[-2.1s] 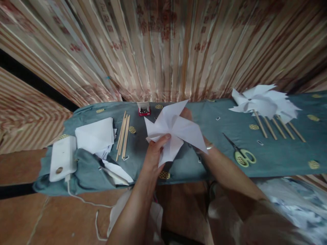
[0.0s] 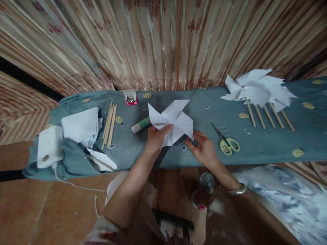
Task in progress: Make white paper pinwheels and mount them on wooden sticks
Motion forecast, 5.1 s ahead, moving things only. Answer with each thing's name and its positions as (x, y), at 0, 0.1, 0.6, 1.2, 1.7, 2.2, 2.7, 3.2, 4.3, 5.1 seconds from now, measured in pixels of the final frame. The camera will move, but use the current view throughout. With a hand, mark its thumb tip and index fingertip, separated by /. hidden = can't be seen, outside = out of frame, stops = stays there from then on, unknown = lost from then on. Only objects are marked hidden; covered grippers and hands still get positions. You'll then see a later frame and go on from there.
white paper pinwheel: (173, 124) (173, 124) (176, 126) (188, 136) (189, 136) (189, 137) (189, 136) (190, 136) (190, 137) (188, 138)
small metal thumbtack: hidden hidden (205, 131) (190, 139) (191, 139) (192, 139) (191, 138) (191, 137) (190, 138) (188, 139)
left hand: (175, 124)/(171, 123) (175, 125)/(171, 123) (177, 127)/(174, 125) (191, 139)/(188, 136) (192, 139)/(188, 135) (193, 141)/(189, 135) (192, 139)/(188, 135) (193, 139)/(188, 134) (192, 140)/(187, 139) (188, 139)/(184, 141)
right hand: (187, 140)/(186, 142) (187, 140)/(187, 143) (204, 133)/(207, 134) (193, 140)/(194, 142) (193, 141)/(195, 142) (193, 140)/(194, 141) (191, 138)/(198, 124) (199, 137)/(200, 122) (191, 141)/(191, 138) (189, 142)/(188, 137)

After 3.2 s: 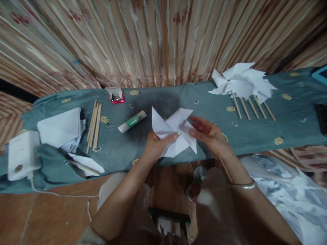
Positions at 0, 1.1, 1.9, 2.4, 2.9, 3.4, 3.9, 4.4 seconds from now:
white paper pinwheel: (178, 133) (179, 133) (176, 134) (176, 137) (175, 141) (170, 142) (177, 132) (182, 128)
small metal thumbtack: (179, 134) (179, 135) (176, 136) (176, 139) (175, 143) (170, 144) (178, 133) (183, 129)
left hand: (181, 135)/(177, 130) (180, 136)/(176, 136) (176, 136)/(173, 138) (178, 139)/(174, 135) (178, 144)/(173, 140) (174, 145)/(170, 140) (165, 139)/(163, 135) (151, 139)/(149, 135)
right hand: (186, 133)/(188, 118) (179, 138)/(179, 134) (177, 139)/(177, 134) (177, 141)/(177, 136) (175, 144)/(173, 139) (171, 145)/(170, 140) (178, 134)/(179, 131) (184, 130)/(184, 126)

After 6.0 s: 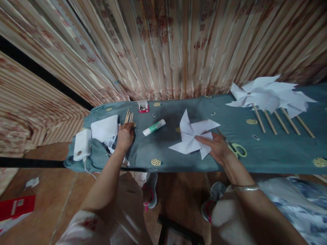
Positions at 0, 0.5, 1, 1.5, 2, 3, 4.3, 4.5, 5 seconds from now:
white paper pinwheel: (194, 137) (194, 136) (193, 136) (194, 141) (193, 150) (204, 155) (204, 147) (202, 144) (195, 149)
small metal thumbtack: (195, 137) (194, 136) (194, 136) (195, 141) (194, 151) hidden (204, 147) (202, 144) (195, 149)
wooden stick: (130, 125) (133, 124) (134, 123) (167, 131) (182, 143) (190, 154) hidden hidden hidden
left hand: (131, 131)/(133, 124) (131, 129)/(133, 123) (131, 129)/(133, 123) (165, 134)/(167, 132) (184, 145)/(177, 155) (188, 156)/(176, 167) (190, 156)/(192, 160) (188, 160)/(192, 160) (188, 167)/(192, 168)
right hand: (195, 137)/(196, 136) (195, 137)/(196, 136) (195, 137)/(196, 136) (195, 142)/(195, 138) (195, 151)/(193, 148) (212, 157)/(208, 150) (205, 147)/(207, 148) (203, 144)/(204, 145) (194, 152)/(196, 149)

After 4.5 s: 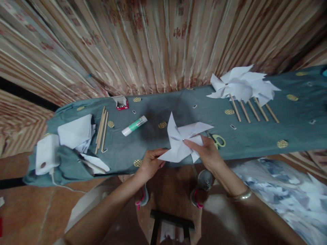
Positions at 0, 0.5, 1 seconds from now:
white paper pinwheel: (183, 140) (176, 147) (175, 153)
small metal thumbtack: (183, 140) (176, 146) hidden
left hand: (170, 159)/(174, 158) (170, 166)/(175, 166) (176, 174)/(178, 175)
right hand: (184, 141)/(186, 141) (176, 150)/(179, 146) (177, 155)/(178, 150)

